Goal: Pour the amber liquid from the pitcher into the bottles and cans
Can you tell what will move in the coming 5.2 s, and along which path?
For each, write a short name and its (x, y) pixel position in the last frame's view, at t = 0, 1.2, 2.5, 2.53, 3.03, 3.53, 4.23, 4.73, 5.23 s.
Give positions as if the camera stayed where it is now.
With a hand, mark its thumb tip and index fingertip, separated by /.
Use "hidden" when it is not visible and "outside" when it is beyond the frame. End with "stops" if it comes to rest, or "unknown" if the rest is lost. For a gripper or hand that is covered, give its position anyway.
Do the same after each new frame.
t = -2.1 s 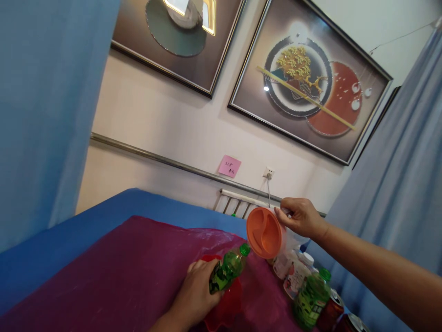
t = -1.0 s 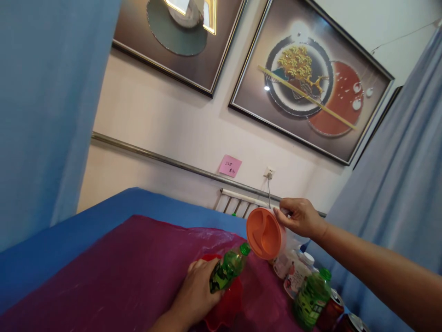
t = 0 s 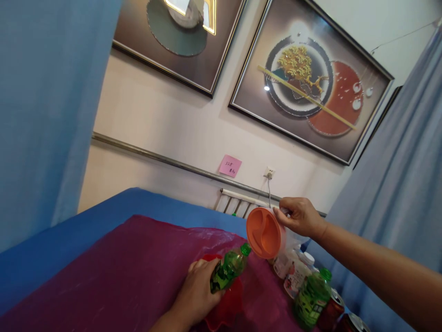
clear pitcher with orange lid: (271, 233) (271, 235) (270, 233) (269, 233) (270, 231) (268, 232) (268, 231) (275, 244) (269, 255)
green plastic bottle: (226, 271) (227, 272) (225, 271) (225, 271) (225, 269) (225, 269) (226, 270) (223, 267) (221, 261)
left hand: (220, 290)/(224, 267) (221, 291)/(225, 272) (219, 289)/(224, 265) (219, 289)/(225, 265) (218, 287)/(222, 262) (220, 287)/(222, 261) (219, 287)/(223, 263) (222, 280)/(219, 257) (221, 272)/(214, 252)
right hand: (275, 211)/(289, 218) (275, 212)/(289, 219) (273, 213)/(286, 220) (272, 213)/(286, 220) (271, 212)/(284, 218) (270, 216)/(283, 222) (270, 211)/(283, 217) (297, 223)/(297, 239) (292, 253)/(282, 260)

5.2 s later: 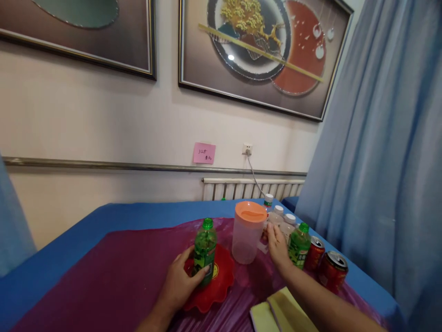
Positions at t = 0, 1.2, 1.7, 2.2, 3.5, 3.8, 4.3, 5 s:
green plastic bottle: (204, 254) (308, 251) (322, 263) (317, 261) (319, 266) stops
left hand: (204, 265)/(196, 247) (213, 270)/(211, 248) (208, 261)/(205, 247) (205, 259)/(204, 247) (177, 242)/(175, 238) (171, 250)/(167, 251) unknown
right hand: (269, 224)/(264, 232) (304, 260)/(312, 242) (315, 264)/(324, 252) (310, 262)/(319, 253) (263, 312)/(264, 302) (262, 311)/(265, 305) (261, 309)/(264, 305) (239, 233)/(257, 205)

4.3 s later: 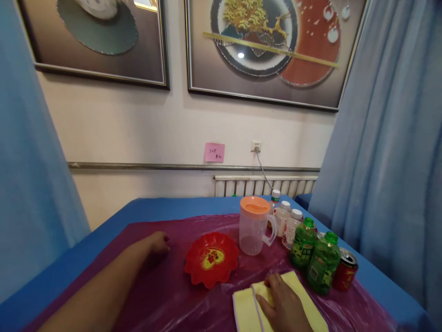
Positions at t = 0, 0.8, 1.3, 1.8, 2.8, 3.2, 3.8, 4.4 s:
right hand: (262, 295)/(265, 291) (236, 222)/(253, 197) (233, 209)/(243, 187) (231, 211)/(239, 187) unknown

